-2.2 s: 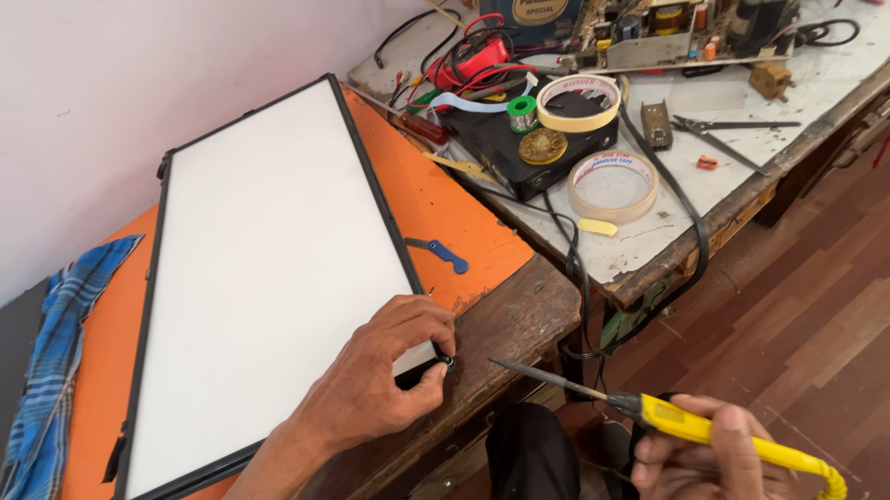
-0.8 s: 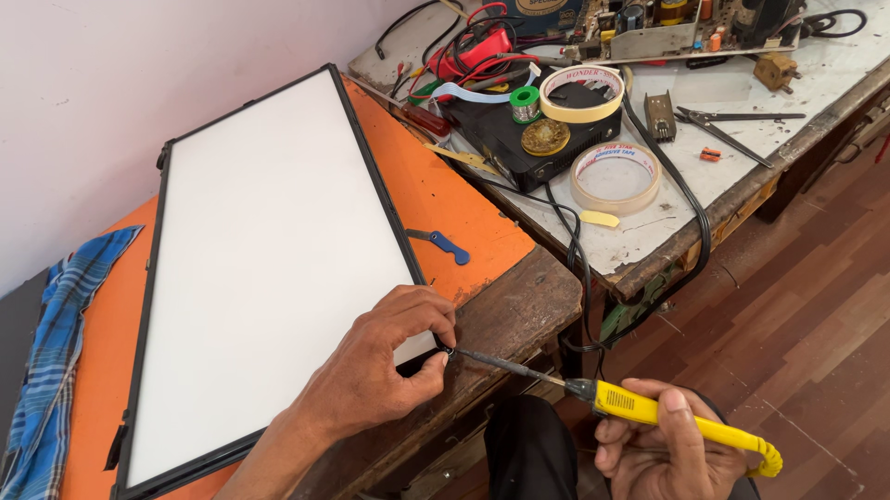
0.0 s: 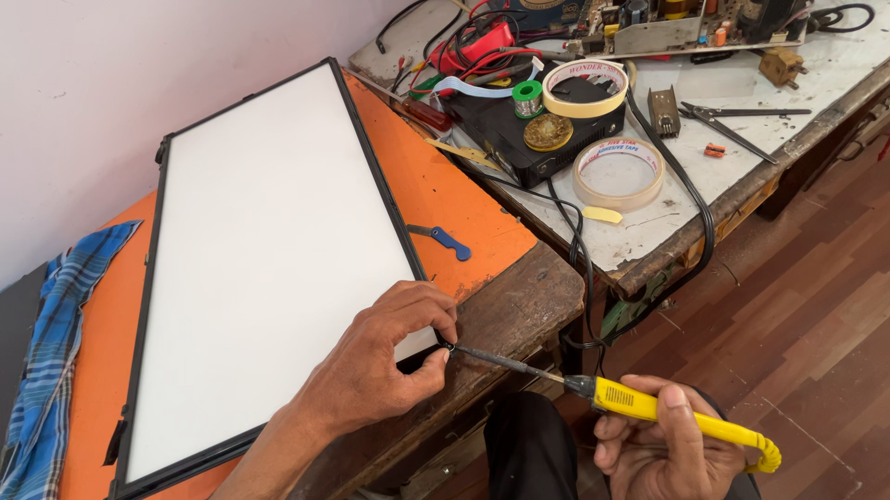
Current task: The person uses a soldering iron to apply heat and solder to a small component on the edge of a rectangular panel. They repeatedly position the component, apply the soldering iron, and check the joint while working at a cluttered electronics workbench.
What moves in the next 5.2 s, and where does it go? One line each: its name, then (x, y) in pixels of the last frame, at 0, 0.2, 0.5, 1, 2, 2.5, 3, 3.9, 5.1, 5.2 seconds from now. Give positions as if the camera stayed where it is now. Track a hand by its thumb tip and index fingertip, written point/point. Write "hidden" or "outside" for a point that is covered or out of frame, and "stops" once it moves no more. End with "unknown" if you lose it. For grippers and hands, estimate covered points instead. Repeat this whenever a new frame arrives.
right hand: (680, 388)/(637, 385) (682, 389)/(639, 387) (678, 389)/(638, 384) (677, 386)/(634, 383) (675, 375)/(625, 378) stops

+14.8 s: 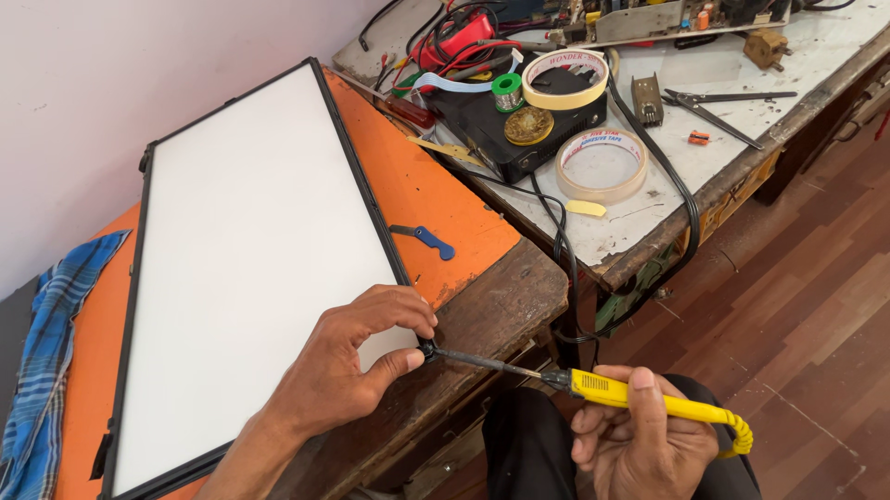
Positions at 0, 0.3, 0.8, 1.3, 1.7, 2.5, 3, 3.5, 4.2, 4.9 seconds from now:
yellow soldering iron: (595, 386) (598, 388) (607, 418) (598, 416) (597, 415) (596, 411) (595, 410) (595, 408) (598, 410) (588, 457)
right hand: (647, 370)/(606, 373) (652, 375)/(610, 378) (657, 412)/(621, 403) (646, 409)/(616, 395) (644, 409)/(616, 397) (643, 406)/(611, 396) (645, 404)/(611, 392) (642, 403)/(612, 393) (645, 403)/(615, 399) (632, 463)/(609, 432)

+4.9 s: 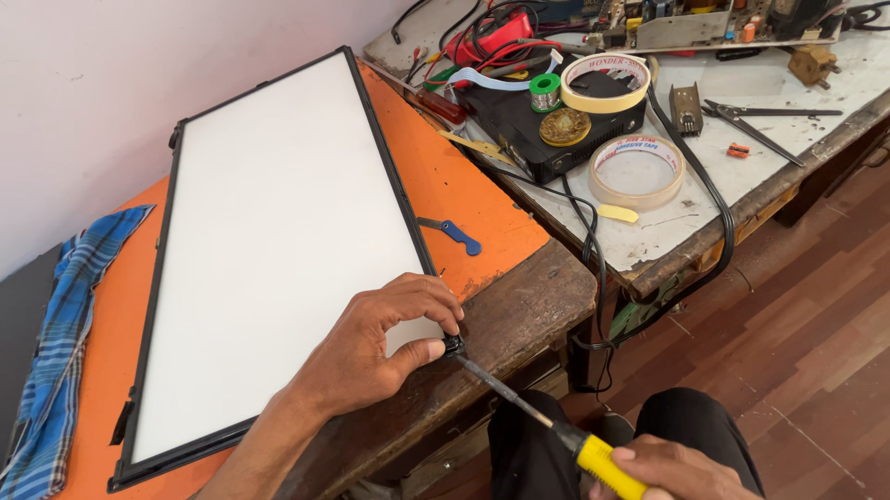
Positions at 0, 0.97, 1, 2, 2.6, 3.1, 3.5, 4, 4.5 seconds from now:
yellow soldering iron: (601, 462) (589, 463) (587, 462) (588, 457) (582, 457) (605, 427) (595, 422) stops
left hand: (439, 355)/(452, 344) (441, 355)/(454, 343) (441, 355)/(454, 344) (442, 356)/(454, 344) (440, 358)/(451, 345) (425, 360)/(434, 346) (422, 362)/(431, 349) (426, 362)/(435, 347) (427, 361)/(439, 346)
right hand: (646, 472)/(623, 439) (618, 472)/(611, 447) (617, 471)/(611, 447) (613, 454)/(609, 436) (618, 449)/(610, 426) (658, 423)/(629, 424) (653, 407)/(613, 409) (648, 417)/(610, 418) (652, 406)/(614, 410)

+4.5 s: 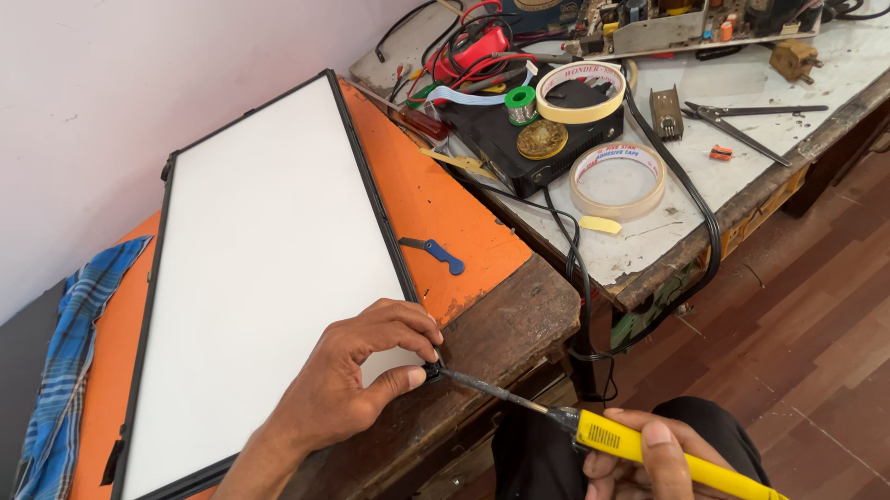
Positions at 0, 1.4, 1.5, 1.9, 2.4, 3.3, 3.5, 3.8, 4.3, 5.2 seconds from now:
yellow soldering iron: (602, 433) (601, 437) (600, 436) (609, 439) (592, 444) (602, 452) (592, 452) (595, 450) (597, 445) (599, 435)
right hand: (658, 417)/(620, 421) (657, 420)/(617, 424) (657, 421)/(616, 425) (672, 432)/(630, 430) (654, 433)/(614, 432) (654, 448)/(625, 438) (640, 446)/(612, 435) (644, 443)/(615, 434) (646, 442)/(612, 431) (646, 425)/(616, 416)

